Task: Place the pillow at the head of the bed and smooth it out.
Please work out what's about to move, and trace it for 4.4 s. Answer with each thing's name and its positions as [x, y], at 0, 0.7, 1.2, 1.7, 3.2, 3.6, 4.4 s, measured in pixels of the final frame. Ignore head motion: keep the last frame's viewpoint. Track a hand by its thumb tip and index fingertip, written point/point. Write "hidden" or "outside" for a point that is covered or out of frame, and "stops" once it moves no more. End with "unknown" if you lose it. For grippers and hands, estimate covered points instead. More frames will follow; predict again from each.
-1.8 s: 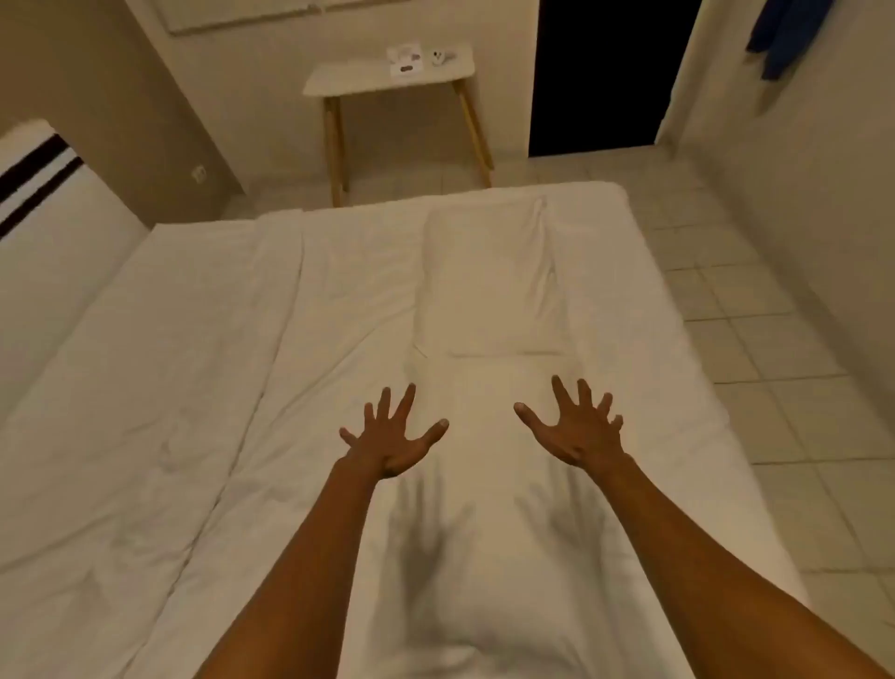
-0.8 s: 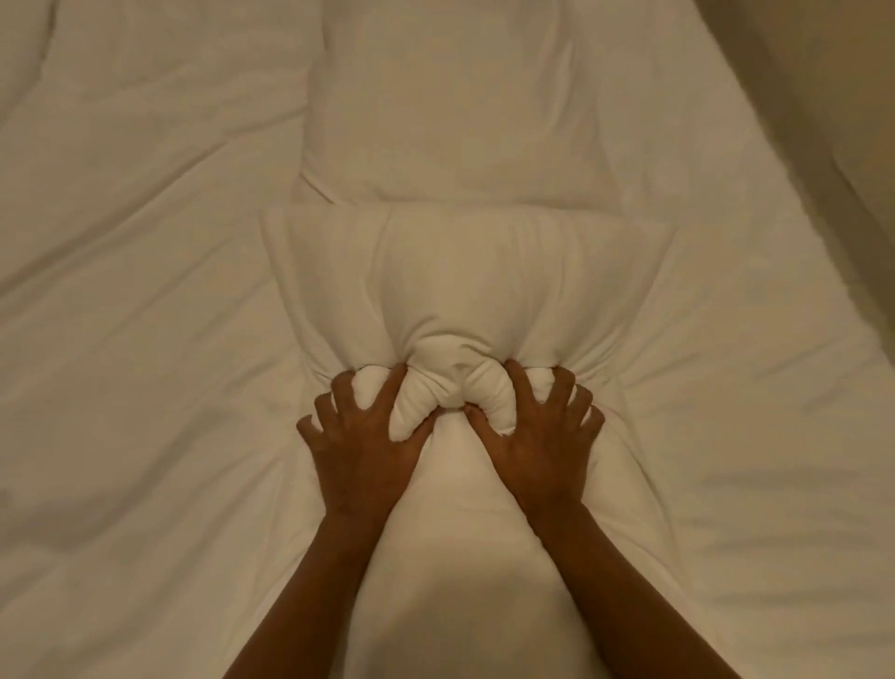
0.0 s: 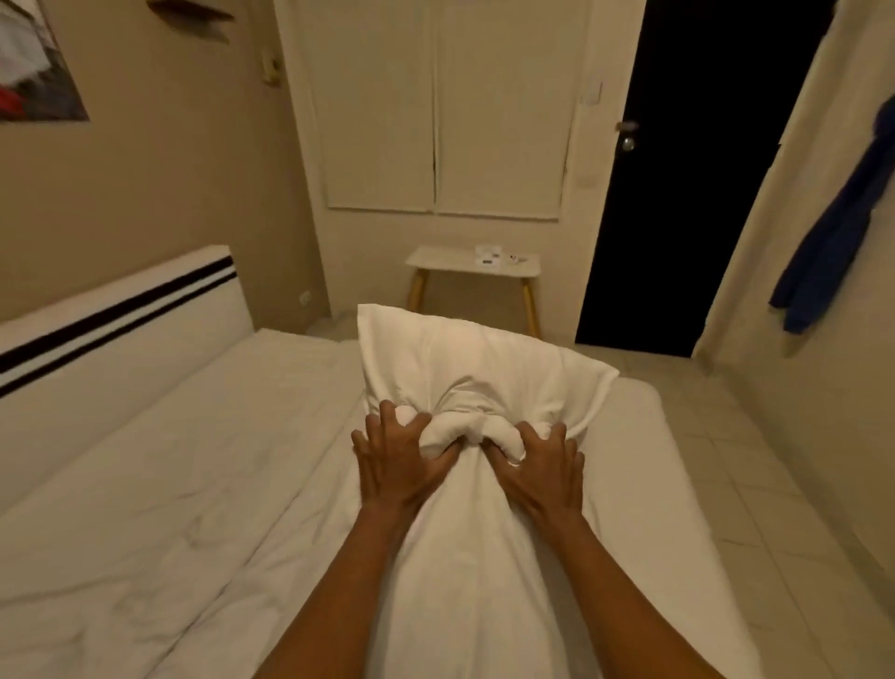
white pillow: [473, 504] [205, 382] outside outside outside outside [36, 462]
left hand: [461, 442]/[428, 433] [199, 263]/[157, 260] outside outside outside outside [31, 426]/[31, 425]
right hand: [487, 443]/[512, 441] [237, 264]/[325, 258] outside/[87, 305] outside/[2, 327] outside outside [45, 428]/[81, 428]

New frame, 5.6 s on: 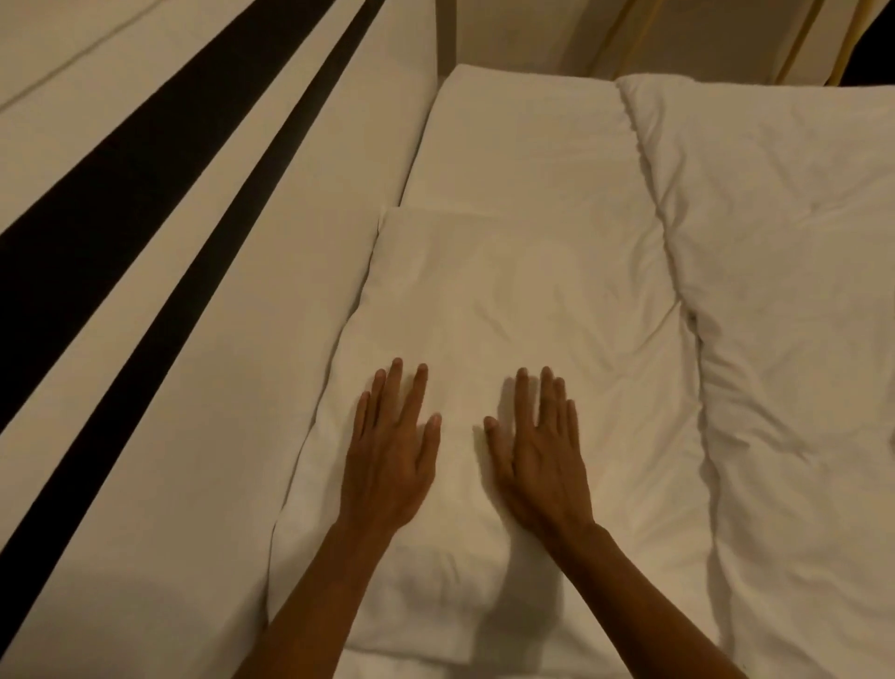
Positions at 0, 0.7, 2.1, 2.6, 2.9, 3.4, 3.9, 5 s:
left hand: [432, 420]/[416, 371] [441, 349]/[423, 314] [437, 367]/[427, 326] [421, 485]/[395, 433] outside/[495, 614] unknown
right hand: [494, 422]/[528, 371] [527, 362]/[556, 330] [519, 366]/[549, 332] [534, 477]/[571, 427] outside unknown

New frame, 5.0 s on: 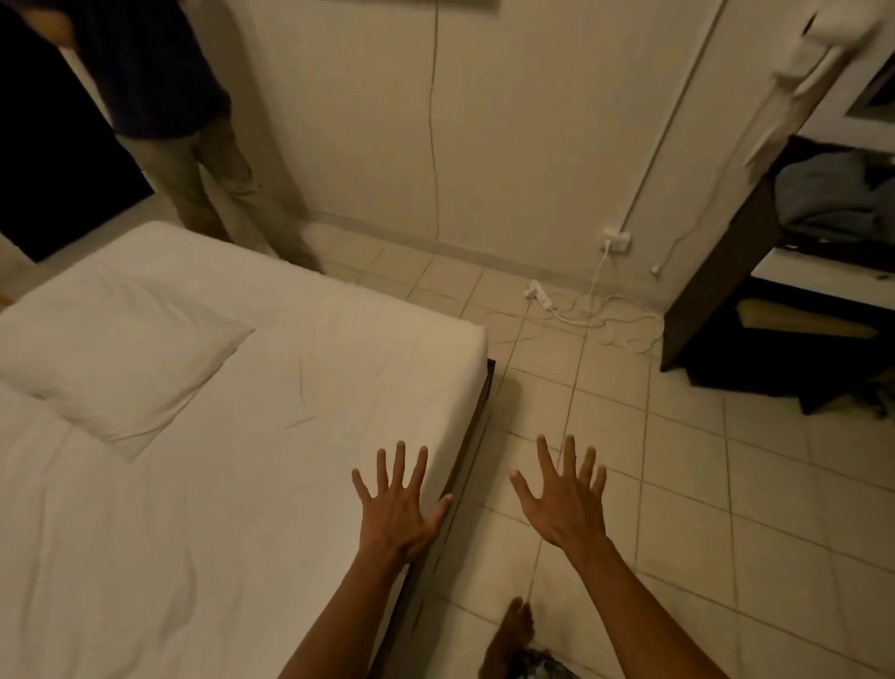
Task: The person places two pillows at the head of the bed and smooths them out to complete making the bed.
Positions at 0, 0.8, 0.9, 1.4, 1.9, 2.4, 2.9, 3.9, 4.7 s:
left hand: [451, 491]/[421, 443] [548, 247]/[524, 232] [549, 231]/[524, 219] [522, 181]/[496, 178] [481, 151]/[455, 153] [396, 143]/[371, 148] [332, 126]/[308, 146] [174, 117]/[155, 138] [53, 134]/[47, 161]
right hand: [515, 469]/[546, 434] [589, 242]/[603, 233] [583, 233]/[596, 223] [548, 172]/[548, 172] [499, 140]/[489, 148] [410, 120]/[402, 125] [332, 121]/[324, 121] [175, 116]/[161, 118] [37, 146]/[14, 155]

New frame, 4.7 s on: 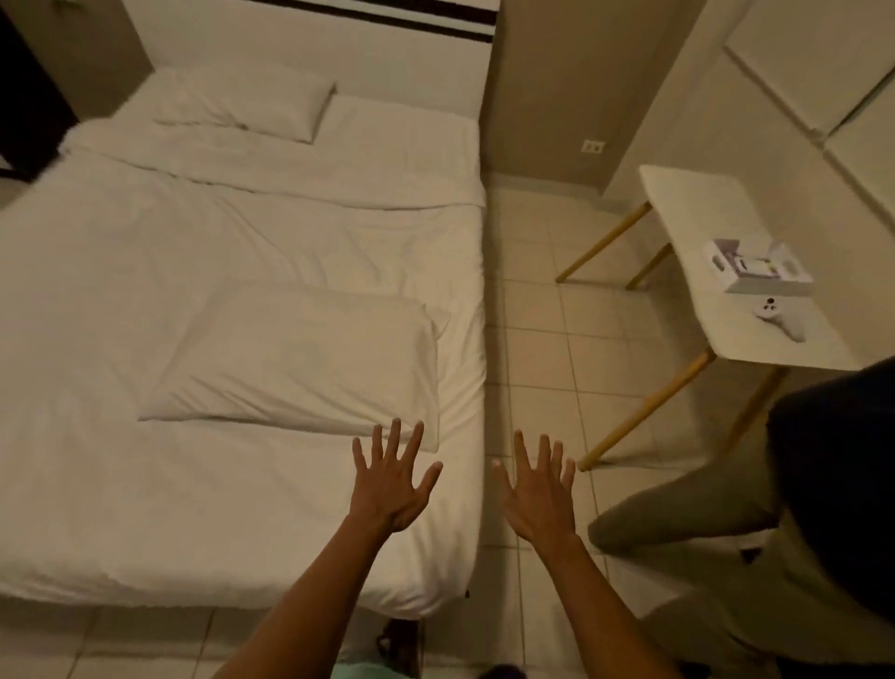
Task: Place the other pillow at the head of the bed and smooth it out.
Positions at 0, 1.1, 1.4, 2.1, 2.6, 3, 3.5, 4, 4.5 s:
white pillow: [308, 357] [308, 357] [308, 357] [308, 357] [308, 357] [308, 357] [315, 366] [320, 369] [320, 375]
left hand: [437, 463]/[417, 419] [428, 365]/[378, 378] [408, 348]/[366, 365] [347, 339]/[317, 356] [293, 346]/[261, 352] [310, 344]/[266, 368] [315, 350]/[271, 371] [311, 357]/[279, 375] [301, 365]/[282, 376]
right hand: [500, 460]/[524, 432] [437, 321]/[418, 298] [413, 295]/[391, 276] [339, 306]/[316, 292] [291, 323]/[271, 301] [306, 329]/[284, 304] [316, 340]/[289, 314] [314, 343]/[293, 323] [305, 348]/[297, 334]

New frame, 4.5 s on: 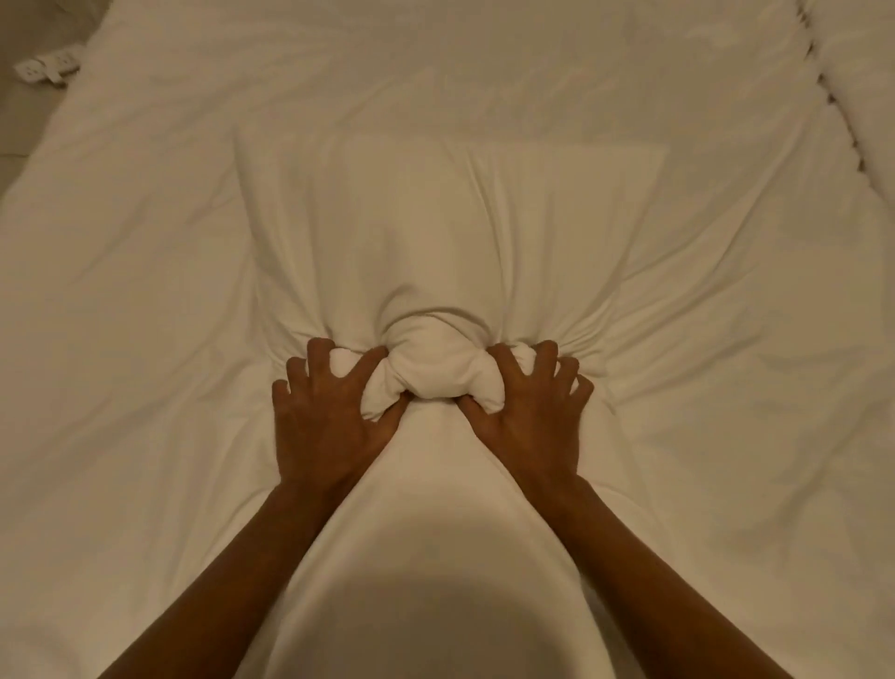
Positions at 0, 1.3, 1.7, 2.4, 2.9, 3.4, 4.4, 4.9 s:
white pillow: [441, 427] hidden hidden hidden hidden hidden outside outside

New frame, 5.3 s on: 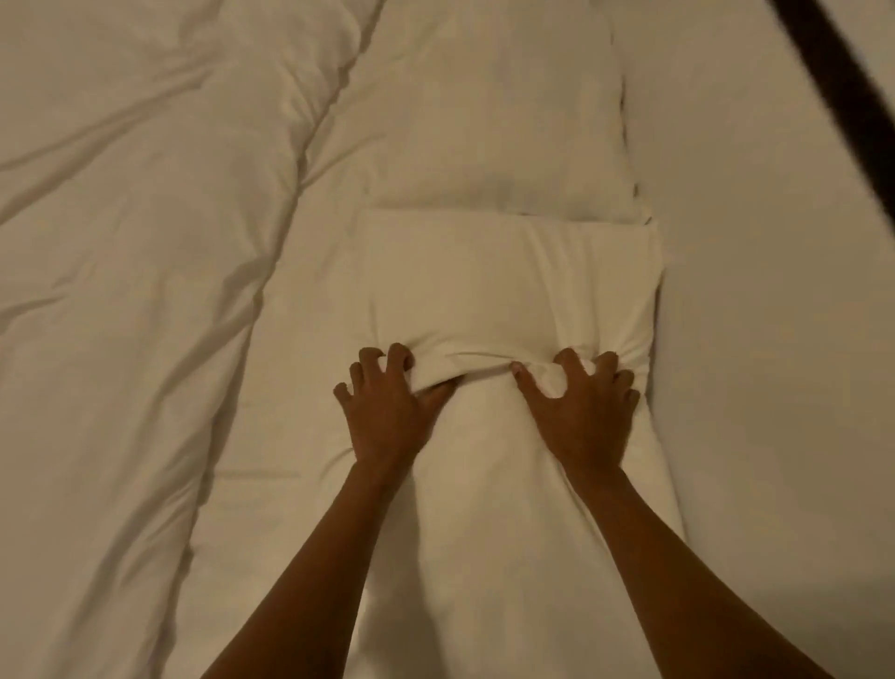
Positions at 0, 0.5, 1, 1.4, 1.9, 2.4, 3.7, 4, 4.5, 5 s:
white pillow: [496, 427] [502, 454] [492, 456] stops
left hand: [454, 377]/[407, 367] [448, 451]/[370, 388] [459, 516]/[379, 446] [431, 598]/[338, 506] outside/[293, 627] [412, 607]/[326, 569] [404, 628]/[345, 572] [435, 484]/[389, 429] [458, 400]/[421, 349] [461, 298]/[427, 261]
right hand: [521, 365]/[564, 370] [541, 471]/[609, 416] [527, 491]/[586, 436] [551, 596]/[653, 539] outside/[666, 675] [518, 602]/[610, 558] [550, 673]/[657, 634] [526, 490]/[607, 453] [534, 412]/[599, 379] [548, 294]/[601, 265]

